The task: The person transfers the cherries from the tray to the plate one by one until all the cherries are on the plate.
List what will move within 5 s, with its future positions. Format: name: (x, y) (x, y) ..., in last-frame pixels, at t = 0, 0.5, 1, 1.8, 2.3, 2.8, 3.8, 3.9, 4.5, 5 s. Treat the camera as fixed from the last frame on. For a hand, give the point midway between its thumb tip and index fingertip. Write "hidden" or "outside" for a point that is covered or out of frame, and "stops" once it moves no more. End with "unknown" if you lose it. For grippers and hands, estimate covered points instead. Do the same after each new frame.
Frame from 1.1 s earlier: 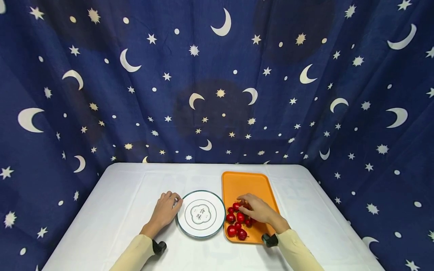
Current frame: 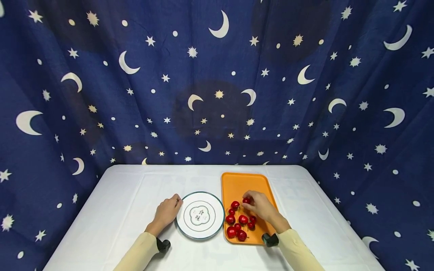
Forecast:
red cherry: (247, 201) (238, 198) (220, 195) (210, 203) stops
red cherry: (235, 205) (235, 205) (235, 205) (235, 205) hidden hidden (240, 205) (240, 205) (229, 198) (213, 199)
right hand: (250, 203) (241, 199) (224, 197) (214, 205) (217, 201) (235, 197) (242, 208) (242, 208) (231, 199) (216, 201)

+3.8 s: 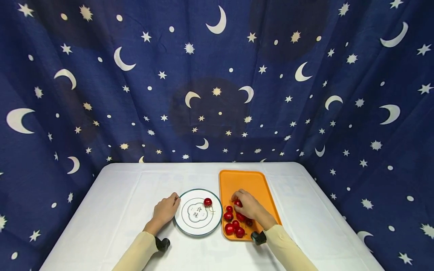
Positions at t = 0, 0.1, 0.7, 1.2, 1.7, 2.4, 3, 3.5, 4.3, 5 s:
red cherry: (238, 202) (238, 202) (227, 195) (211, 197) (202, 200) stops
right hand: (240, 205) (240, 205) (229, 196) (214, 199) (205, 202) (205, 204) (204, 204) (211, 198) (233, 203) (231, 211)

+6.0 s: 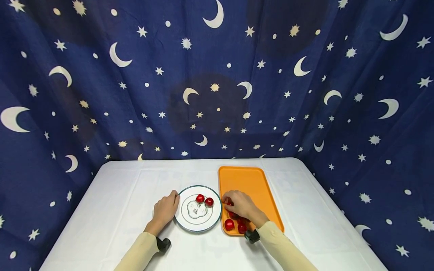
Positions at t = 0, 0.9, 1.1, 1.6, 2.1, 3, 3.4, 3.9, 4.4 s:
small red cherry: (229, 202) (230, 201) (232, 202) (236, 201) (236, 202) (236, 200) (236, 200) stops
right hand: (230, 206) (232, 207) (234, 207) (238, 208) (238, 210) (239, 205) (237, 204) (236, 201) (238, 198)

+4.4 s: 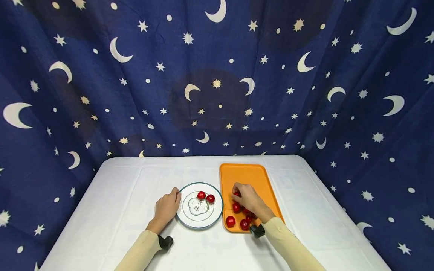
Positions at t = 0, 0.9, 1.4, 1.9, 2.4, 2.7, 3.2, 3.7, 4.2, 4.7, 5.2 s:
small red cherry: (237, 193) (237, 192) (233, 191) (217, 189) (206, 199) (200, 204) stops
right hand: (239, 196) (239, 195) (235, 188) (225, 190) (213, 196) (206, 199) (208, 195) (225, 192) (234, 205) (236, 208) (237, 198)

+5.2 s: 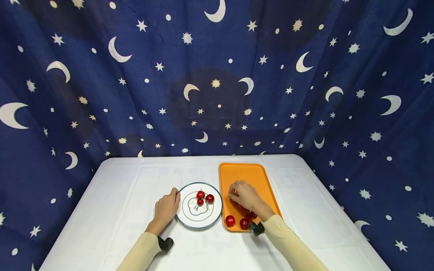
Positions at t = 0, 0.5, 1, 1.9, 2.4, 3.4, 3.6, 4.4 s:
red cherry: hidden (227, 190) (220, 192) (208, 200) (202, 206) stops
right hand: (236, 198) (235, 188) (228, 187) (216, 195) (209, 199) (213, 198) (221, 198) (242, 208)

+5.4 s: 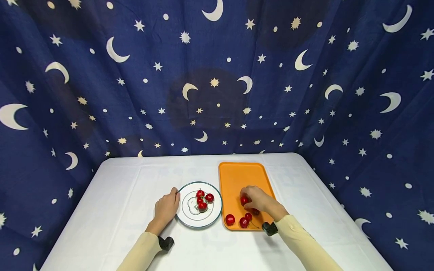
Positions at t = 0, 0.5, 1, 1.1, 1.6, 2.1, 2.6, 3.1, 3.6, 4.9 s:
red cherry: (245, 200) (242, 196) (231, 190) (228, 190) (214, 188) (209, 190) (209, 190) stops
right hand: (249, 204) (248, 200) (236, 193) (233, 192) (220, 190) (214, 191) (215, 191) (214, 191) (220, 189) (235, 211)

